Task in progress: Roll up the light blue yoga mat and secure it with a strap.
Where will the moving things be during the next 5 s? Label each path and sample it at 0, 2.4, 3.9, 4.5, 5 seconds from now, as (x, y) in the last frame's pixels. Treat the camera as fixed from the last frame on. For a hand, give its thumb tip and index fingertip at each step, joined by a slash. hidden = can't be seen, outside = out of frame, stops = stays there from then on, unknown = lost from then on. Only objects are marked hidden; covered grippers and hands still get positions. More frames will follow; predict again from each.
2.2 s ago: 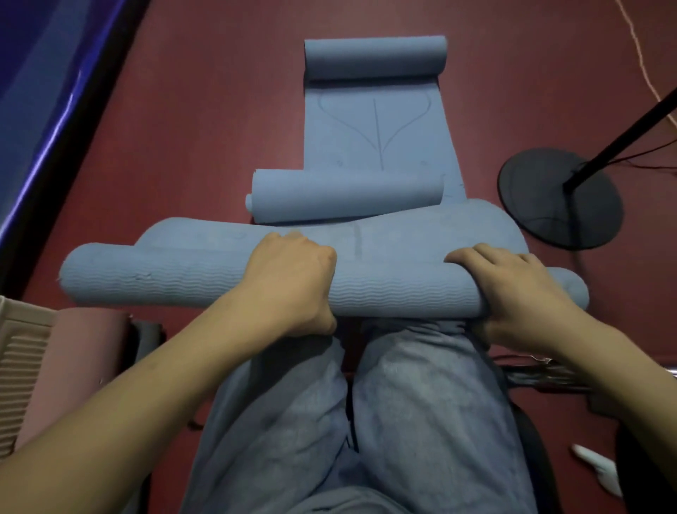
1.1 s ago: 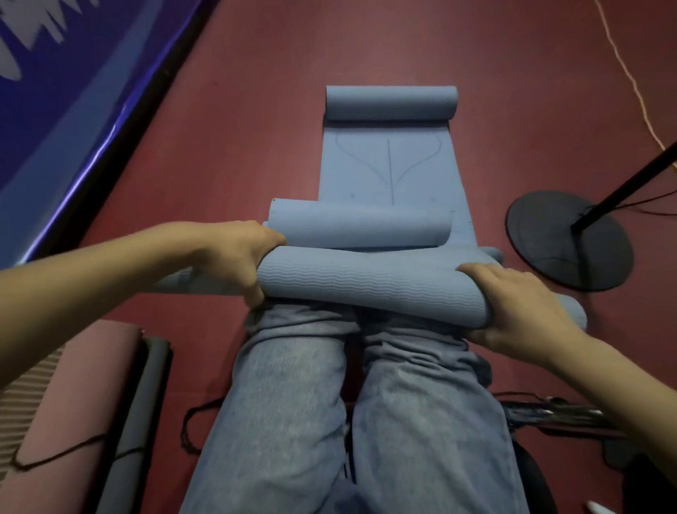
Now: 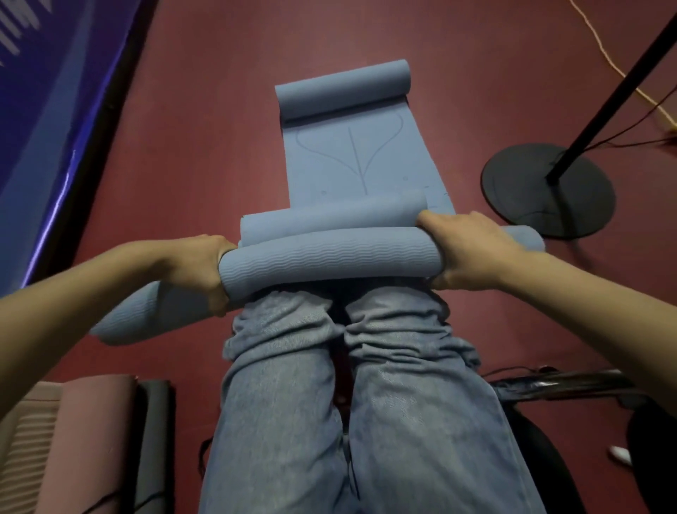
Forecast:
light blue yoga mat: (333, 256) (324, 375) (323, 321) (314, 309) (316, 298)
left hand: (221, 317)/(235, 289) (196, 448)/(195, 370) (209, 381)/(216, 328) (233, 385)/(215, 307) (234, 367)/(225, 296)
right hand: (431, 285)/(425, 238) (469, 425)/(425, 346) (418, 350)/(412, 295) (435, 340)/(397, 283) (415, 326)/(402, 268)

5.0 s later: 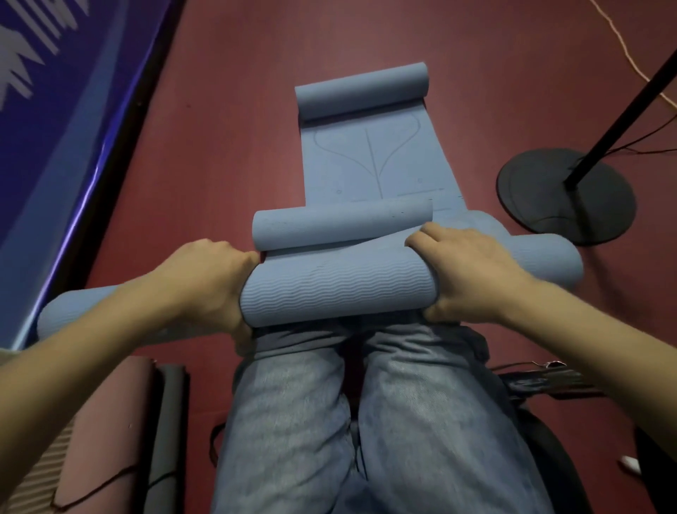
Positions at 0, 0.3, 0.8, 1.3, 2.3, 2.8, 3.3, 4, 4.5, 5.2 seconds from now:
light blue yoga mat: (333, 286) (335, 283) (332, 278) (329, 269) (325, 256) (322, 256) (320, 321) (319, 308) (323, 302) (319, 289)
left hand: (254, 346)/(248, 280) (259, 334)/(252, 274) (254, 348)/(248, 272) (248, 322)/(247, 272) (249, 302)/(249, 253) (246, 305)/(250, 254) (218, 379)/(231, 325) (249, 392)/(237, 307) (246, 354)/(253, 293) (251, 348)/(245, 285)
right hand: (427, 317)/(416, 261) (428, 318)/(410, 256) (435, 308)/(406, 258) (420, 303)/(412, 248) (410, 290)/(405, 239) (409, 287)/(402, 232) (437, 358)/(419, 296) (437, 341)/(405, 298) (421, 345)/(417, 279) (406, 327)/(393, 251)

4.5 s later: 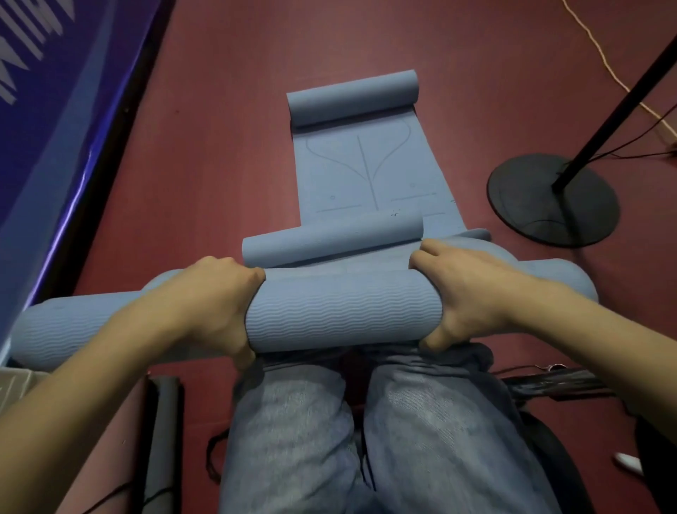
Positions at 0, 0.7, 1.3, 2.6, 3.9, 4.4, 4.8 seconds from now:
light blue yoga mat: (328, 311) (323, 298) (327, 292) (327, 281) (325, 264) (330, 342) (333, 344)
left hand: (252, 366)/(256, 303) (256, 359)/(248, 295) (277, 370)/(255, 277) (277, 341)/(251, 278) (273, 311)/(261, 264) (267, 410)/(256, 347) (281, 415)/(285, 322)
right hand: (428, 352)/(420, 286) (412, 334)/(395, 259) (417, 322)/(390, 259) (402, 317)/(386, 246) (399, 290)/(383, 234) (423, 378)/(395, 302) (429, 377)/(409, 290)

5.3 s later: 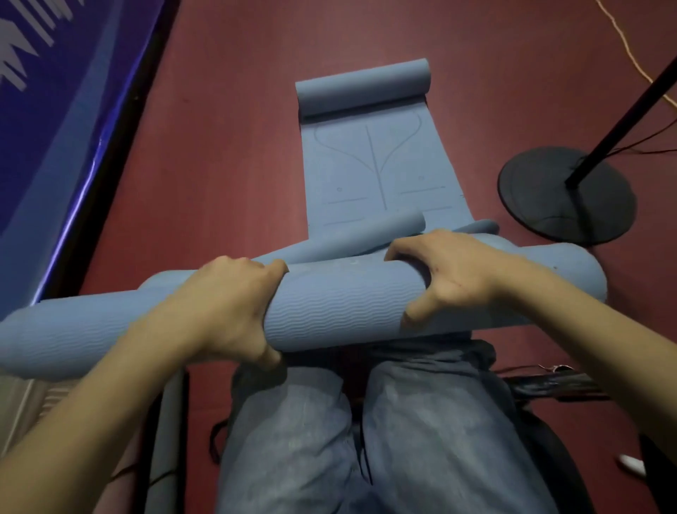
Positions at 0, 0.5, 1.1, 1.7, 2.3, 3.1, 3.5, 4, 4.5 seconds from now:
light blue yoga mat: (323, 307) (326, 295) (325, 277) (320, 273) (325, 256) (326, 248) (331, 295) (324, 292) (329, 270)
left hand: (281, 368)/(276, 295) (299, 352)/(284, 267) (296, 326)/(279, 268) (311, 326)/(276, 264) (314, 302)/(278, 252) (305, 295)/(276, 241) (283, 347)/(271, 294) (276, 344)/(278, 287) (301, 292)/(292, 238)
right hand: (402, 323)/(392, 276) (404, 338)/(380, 267) (382, 327)/(384, 252) (382, 308)/(368, 241) (432, 289)/(409, 219) (419, 288)/(409, 216) (436, 329)/(426, 269) (425, 335)/(402, 250) (421, 283)/(406, 220)

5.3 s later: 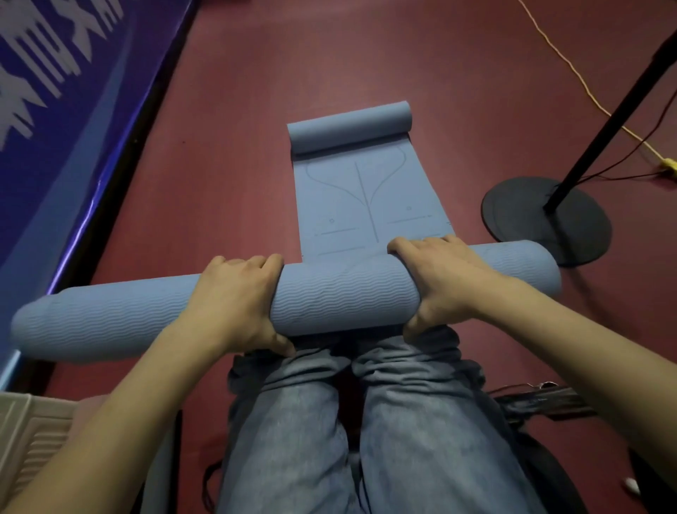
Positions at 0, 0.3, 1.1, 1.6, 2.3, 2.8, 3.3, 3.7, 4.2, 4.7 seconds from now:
light blue yoga mat: (312, 299) (314, 316) (317, 317) (317, 300) (324, 309) (338, 353) (332, 316) (326, 307) (318, 306) (323, 347)
left hand: (296, 358)/(274, 282) (290, 374)/(267, 305) (287, 364)/(303, 272) (301, 319)/(277, 281) (282, 361)/(265, 300) (280, 411)/(270, 348) (284, 346)/(289, 283) (296, 374)/(285, 276) (289, 362)/(278, 292) (274, 407)/(266, 339)
right hand: (405, 339)/(394, 262) (420, 350)/(393, 271) (409, 334)/(398, 272) (397, 289)/(386, 248) (428, 338)/(383, 264) (448, 384)/(395, 300) (419, 321)/(394, 261) (417, 360)/(388, 259) (412, 339)/(389, 269) (435, 376)/(402, 315)

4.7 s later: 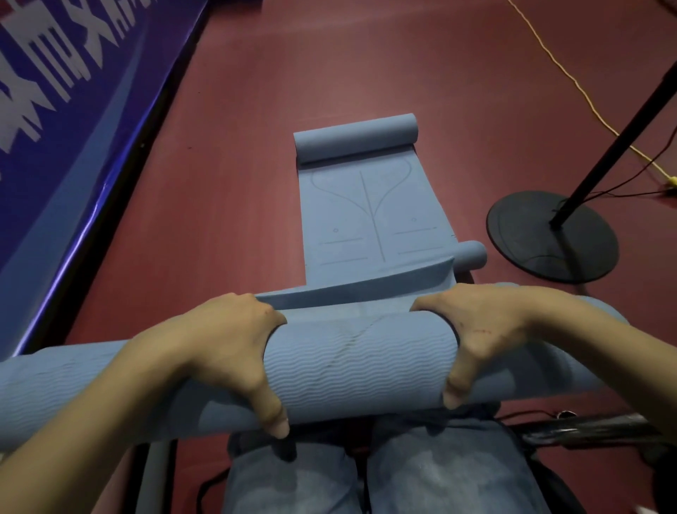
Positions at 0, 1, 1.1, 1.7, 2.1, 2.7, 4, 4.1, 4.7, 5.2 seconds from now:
light blue yoga mat: (333, 370) (328, 315) (324, 315) (330, 325) (338, 368) (334, 336) (344, 350) (349, 364) (355, 347) (345, 310)
left hand: (282, 436)/(273, 359) (293, 313)/(287, 271) (297, 348)/(285, 269) (283, 386)/(265, 308) (280, 426)/(269, 349) (295, 376)/(312, 289) (296, 408)/(275, 337) (290, 426)/(281, 358) (294, 394)/(325, 292) (298, 293)/(284, 271)
right hand: (451, 406)/(415, 337) (434, 373)/(396, 278) (433, 372)/(396, 277) (434, 369)/(401, 288) (460, 398)/(415, 342) (432, 334)/(415, 290) (442, 366)/(410, 299) (449, 379)/(416, 319) (443, 362)/(428, 292) (416, 271)/(402, 280)

